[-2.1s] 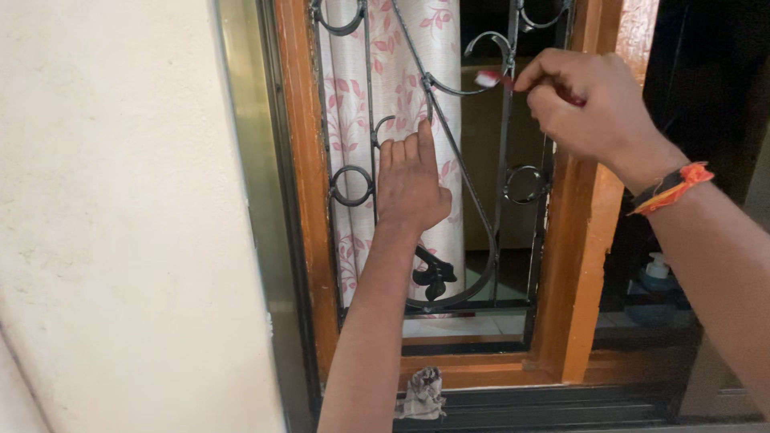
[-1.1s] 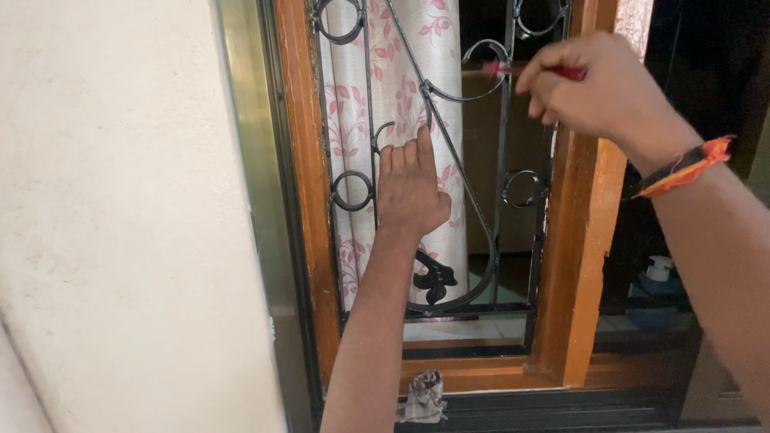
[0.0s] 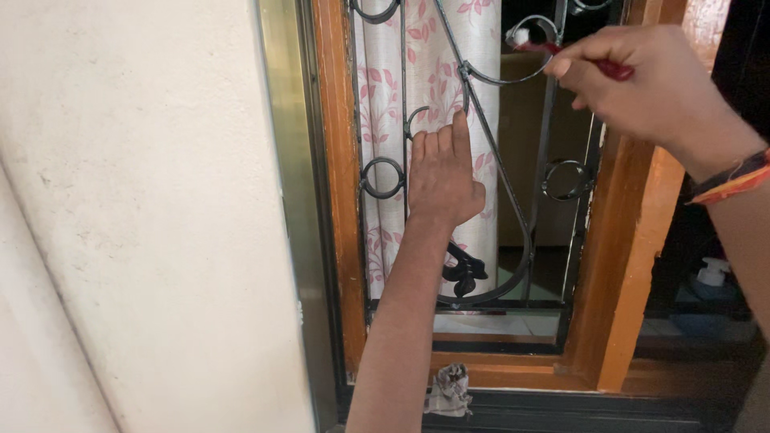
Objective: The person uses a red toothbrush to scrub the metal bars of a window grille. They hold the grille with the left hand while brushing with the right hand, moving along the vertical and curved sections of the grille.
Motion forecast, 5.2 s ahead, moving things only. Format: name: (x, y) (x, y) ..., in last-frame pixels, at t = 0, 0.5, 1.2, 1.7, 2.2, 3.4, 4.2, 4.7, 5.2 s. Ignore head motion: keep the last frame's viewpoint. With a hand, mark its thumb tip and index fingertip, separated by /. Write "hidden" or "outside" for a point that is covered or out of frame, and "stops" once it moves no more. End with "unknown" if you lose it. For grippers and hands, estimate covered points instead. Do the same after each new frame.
red toothbrush: (563, 53) (551, 53) (555, 59) (552, 71) (556, 77) (560, 69) (615, 41) (577, 61) (580, 64)
left hand: (471, 183)/(453, 110) (472, 184)/(454, 109) (475, 186)/(457, 113) (476, 182)/(459, 109) (476, 179)/(461, 107) (474, 179)/(461, 112) (477, 183)/(464, 114) (477, 179)/(463, 112) (472, 160)/(460, 108)
right hand: (562, 64)/(557, 66) (561, 57)/(556, 69) (566, 69)/(555, 74) (554, 90)/(551, 92) (554, 106)/(552, 104) (566, 87)/(559, 84) (617, 46)/(608, 39) (584, 130)/(583, 99) (590, 134)/(592, 102)

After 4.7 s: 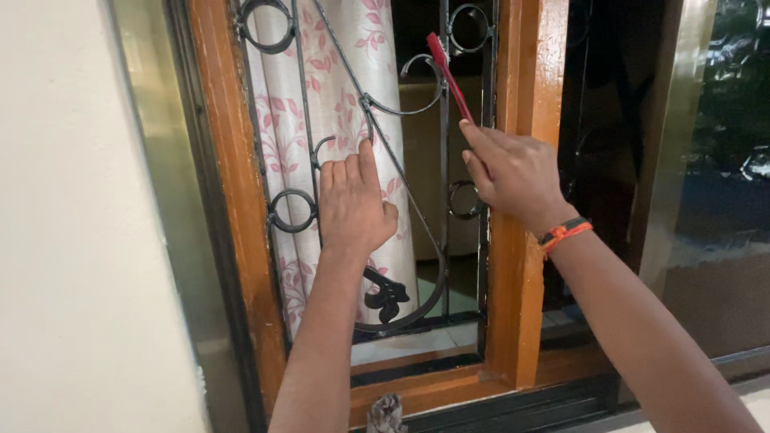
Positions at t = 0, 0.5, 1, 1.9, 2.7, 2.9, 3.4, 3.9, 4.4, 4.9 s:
red toothbrush: (455, 91) (458, 94) (458, 116) (451, 133) (452, 136) (449, 140) (447, 142) (446, 142) stops
left hand: (382, 203)/(360, 139) (376, 185)/(357, 135) (379, 189)/(355, 135) (385, 192)/(359, 140) (386, 193)/(362, 137) (386, 192)/(363, 137) (390, 194)/(363, 141) (390, 191)/(360, 137) (373, 176)/(361, 159) (372, 178)/(357, 160)
right hand: (469, 152)/(465, 125) (475, 155)/(472, 127) (479, 180)/(470, 148) (478, 190)/(469, 164) (480, 193)/(470, 167) (477, 197)/(469, 170) (474, 200)/(468, 171) (470, 206)/(466, 174) stops

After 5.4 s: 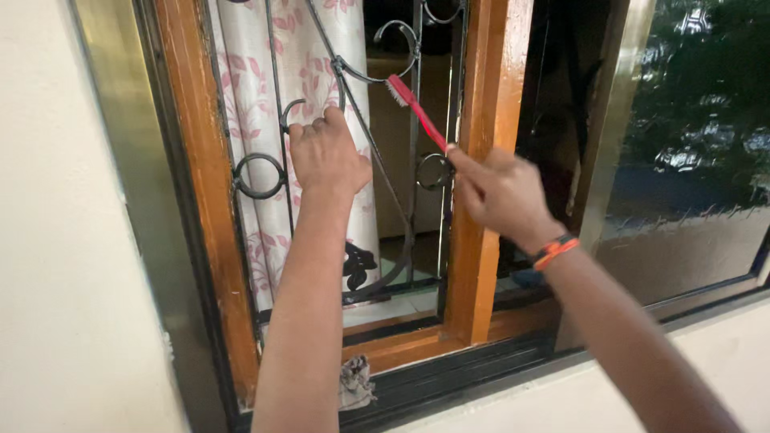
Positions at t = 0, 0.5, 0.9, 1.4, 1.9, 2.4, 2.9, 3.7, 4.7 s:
red toothbrush: (425, 120) (460, 105) (448, 102) (446, 177) (443, 227) (426, 248) (406, 199) (368, 111) (372, 115)
right hand: (463, 177)/(451, 151) (510, 120)/(482, 107) (496, 114)/(469, 103) (472, 164)/(456, 161) (474, 247)/(456, 230) (442, 292)/(438, 263) (423, 238)/(417, 215) (386, 142)/(375, 127) (394, 147)/(381, 130)

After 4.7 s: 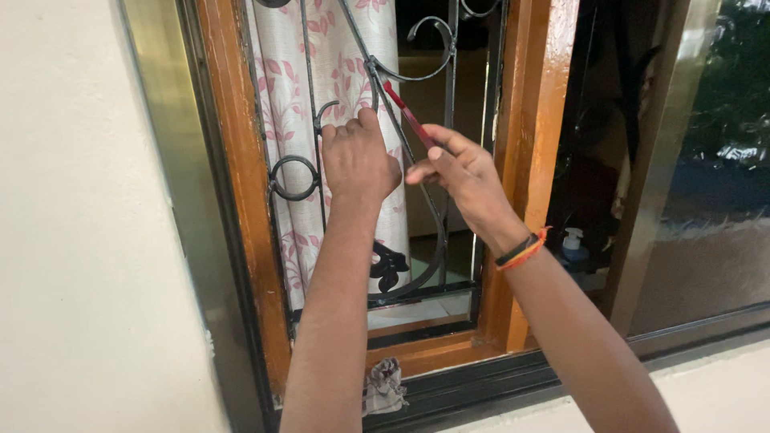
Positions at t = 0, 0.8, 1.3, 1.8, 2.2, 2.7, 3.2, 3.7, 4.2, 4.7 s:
red toothbrush: (409, 115) (409, 121) (404, 118) (408, 123) (413, 128) (403, 113) (412, 121) (415, 124) (412, 117) (423, 124)
right hand: (431, 149)/(417, 131) (431, 162)/(416, 138) (427, 158)/(413, 133) (428, 162)/(415, 137) (438, 173)/(423, 148) (426, 154)/(413, 131) (433, 160)/(419, 134) (440, 165)/(426, 140) (435, 161)/(422, 134) (453, 168)/(436, 142)

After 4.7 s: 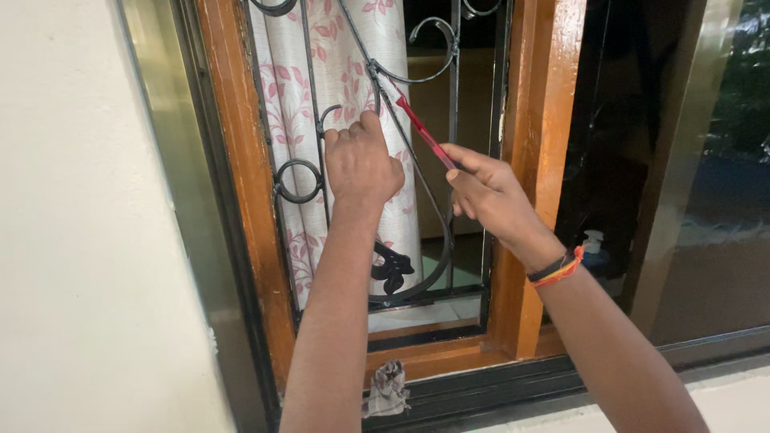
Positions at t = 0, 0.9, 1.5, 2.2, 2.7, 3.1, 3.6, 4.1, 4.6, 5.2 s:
red toothbrush: (421, 129) (403, 117) (413, 120) (406, 116) (430, 123) (420, 133) (413, 131) (403, 117) (409, 130) (437, 186)
right hand: (450, 172)/(435, 147) (419, 148)/(404, 130) (433, 149)/(413, 135) (423, 145)/(398, 123) (461, 160)/(444, 139) (443, 175)/(434, 156) (435, 173)/(425, 160) (421, 149)/(413, 134) (429, 168)/(420, 147) (463, 216)/(451, 193)

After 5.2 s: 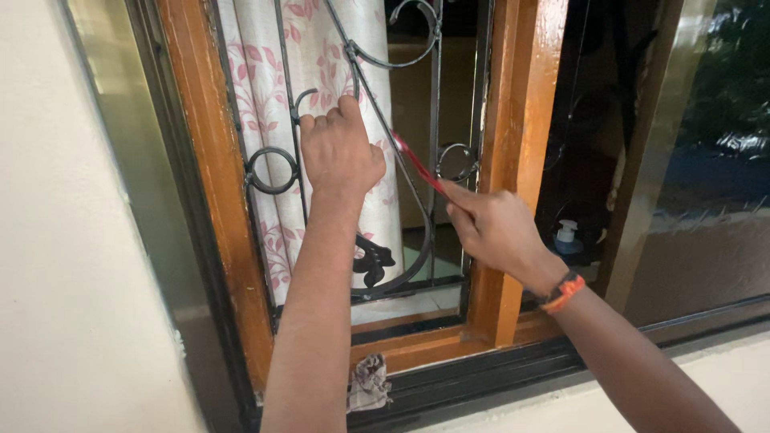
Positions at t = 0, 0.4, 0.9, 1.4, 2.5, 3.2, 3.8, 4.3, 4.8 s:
red toothbrush: (425, 173) (444, 223) (440, 236) (437, 238) (435, 229) (440, 235) (436, 218) (406, 144) (387, 112)
right hand: (452, 206)/(440, 181) (480, 259)/(465, 231) (455, 277)/(454, 251) (443, 279)/(443, 250) (443, 275)/(446, 248) (448, 284)/(452, 255) (445, 265)/(448, 237) (427, 197)/(424, 168) (413, 175)/(409, 142)

